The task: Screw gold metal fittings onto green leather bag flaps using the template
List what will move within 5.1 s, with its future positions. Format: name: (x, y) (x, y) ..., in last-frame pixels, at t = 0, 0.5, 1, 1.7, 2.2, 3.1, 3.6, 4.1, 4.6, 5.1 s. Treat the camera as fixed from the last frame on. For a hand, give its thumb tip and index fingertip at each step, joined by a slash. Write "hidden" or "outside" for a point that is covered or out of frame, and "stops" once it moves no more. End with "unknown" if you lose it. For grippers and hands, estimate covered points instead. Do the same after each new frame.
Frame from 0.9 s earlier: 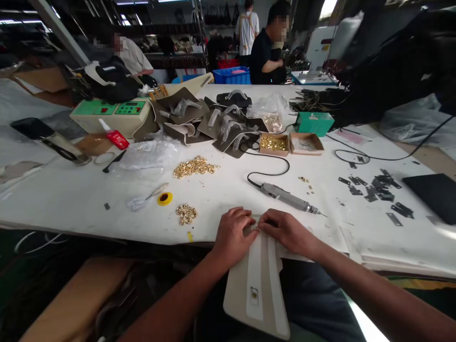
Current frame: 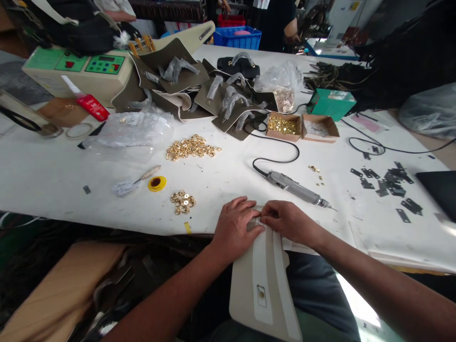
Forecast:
grey electric screwdriver: (296, 188) (296, 188) (298, 189) (318, 183) (299, 187) (294, 188) (300, 192) (302, 196) (298, 194) (293, 192)
green leather bag flap with wrapped handle: (261, 277) (262, 273) (266, 268) (268, 273) (268, 277) stops
right hand: (266, 220)/(267, 223) (265, 218)/(266, 222) (293, 197)/(297, 184) (282, 193)/(288, 205) (266, 198)/(274, 208) (264, 204)/(273, 212) (268, 209)/(272, 208) (268, 207)/(277, 211) (261, 207)/(272, 210) (260, 206)/(270, 210)

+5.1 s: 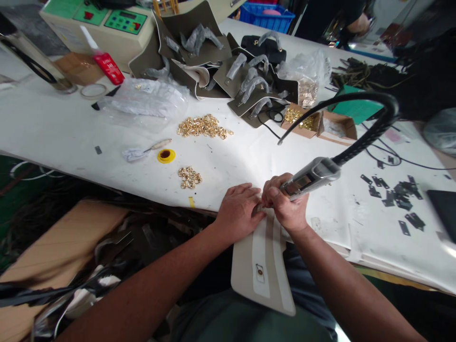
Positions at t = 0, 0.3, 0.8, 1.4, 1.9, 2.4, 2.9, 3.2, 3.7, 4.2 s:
grey electric screwdriver: (305, 181) (299, 180) (316, 158) (310, 186) stops
green leather bag flap with wrapped handle: (261, 258) (259, 258) (260, 246) (261, 259) (265, 257) (263, 236) (276, 225) (275, 223) (277, 237) (282, 232)
left hand: (266, 212)/(266, 204) (263, 212)/(269, 199) (262, 213)/(264, 204) (266, 221)/(262, 212) (254, 228)/(252, 217) (243, 197)/(252, 192) (276, 222)/(272, 210) (274, 226)/(265, 218) (276, 228)/(265, 242) (270, 220)/(264, 219)
right hand: (268, 189)/(277, 196) (268, 187)/(274, 196) (301, 170)/(302, 169) (287, 247)/(278, 229) (283, 244)/(284, 232) (305, 240)/(289, 230) (305, 243)/(308, 230) (290, 251)/(291, 249) (293, 269)/(279, 264) (314, 266)/(313, 248)

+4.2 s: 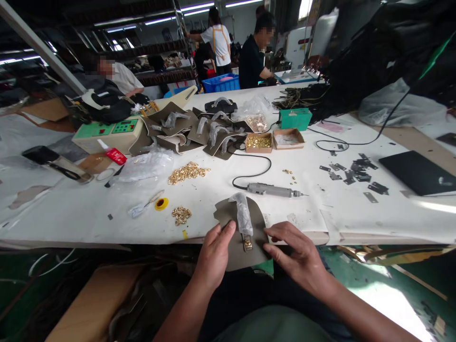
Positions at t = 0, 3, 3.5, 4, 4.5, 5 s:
green leather bag flap with wrapped handle: hidden (118, 129) (146, 136) (143, 137) (120, 136) (226, 171)
green leather bag flap with wrapped handle: (175, 143) (169, 145) (170, 147) (167, 147) (192, 126) (223, 150)
left hand: (232, 225)/(233, 227) (146, 168)/(154, 167) (149, 134)/(141, 139) (140, 130)/(134, 133) (108, 117)/(110, 130) (213, 148)/(214, 159)
right hand: (269, 248)/(262, 235) (167, 152)/(173, 152) (172, 150)/(176, 156) (174, 148)/(178, 154) (202, 122)/(204, 129) (233, 143)/(234, 147)

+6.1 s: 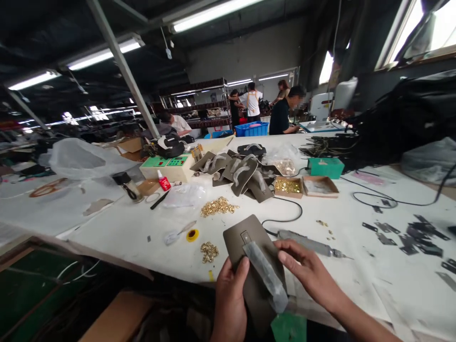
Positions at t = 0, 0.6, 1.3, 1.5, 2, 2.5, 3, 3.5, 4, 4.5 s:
green leather bag flap with wrapped handle: (256, 271) (272, 319) (218, 329) (212, 328) (209, 331) (215, 326) (238, 312) (249, 309) (250, 304) (254, 299)
gold metal fitting: hidden hidden hidden hidden hidden (221, 279) (241, 291) (251, 298) (253, 289) (250, 281)
left hand: (245, 259)/(241, 243) (255, 288)/(259, 286) (222, 319)/(225, 318) (217, 319)/(221, 318) (214, 319)/(219, 315) (219, 311)/(220, 304) (240, 307)/(238, 304) (251, 312)/(247, 307) (256, 318)/(252, 297) (266, 322)/(253, 289)
right hand: (278, 251)/(273, 248) (284, 302)/(279, 279) (218, 257)/(216, 259) (211, 262)/(214, 264) (217, 264)/(221, 266) (222, 281)/(220, 283) (244, 297)/(242, 302) (255, 302)/(255, 309) (258, 295)/(256, 297) (251, 341)/(251, 285)

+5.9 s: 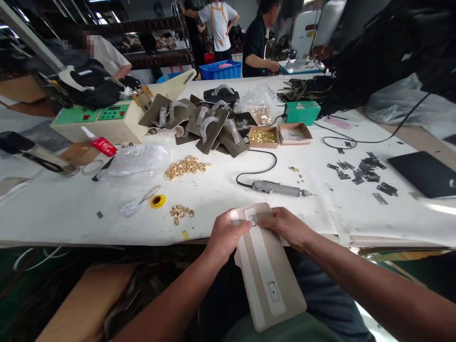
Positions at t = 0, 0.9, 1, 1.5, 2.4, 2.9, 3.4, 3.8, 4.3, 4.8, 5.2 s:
green leather bag flap with wrapped handle: (266, 266) (270, 261) (270, 262) (263, 256) (257, 243) stops
right hand: (258, 222)/(259, 229) (261, 216)/(265, 219) (260, 216)/(264, 219) (258, 214)/(260, 216) (343, 189)/(343, 186) (344, 188)/(340, 190) (340, 183)/(337, 184) (323, 177)/(321, 181) (305, 177)/(302, 180) (306, 179)/(304, 184) (306, 178)/(301, 182)

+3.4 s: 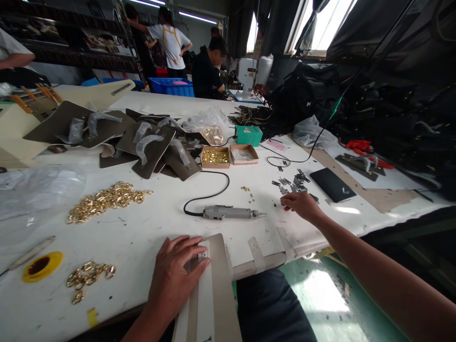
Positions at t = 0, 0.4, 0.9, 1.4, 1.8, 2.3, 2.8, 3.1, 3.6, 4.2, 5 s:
right hand: (283, 201)/(281, 202) (270, 198)/(269, 202) (255, 199)/(254, 202) (257, 201)/(255, 206) (256, 201)/(253, 204) (255, 201)/(252, 203) (256, 202)/(253, 205) (268, 192)/(265, 191) (271, 203)/(271, 202) (274, 198)/(273, 200) (251, 201)/(249, 202)

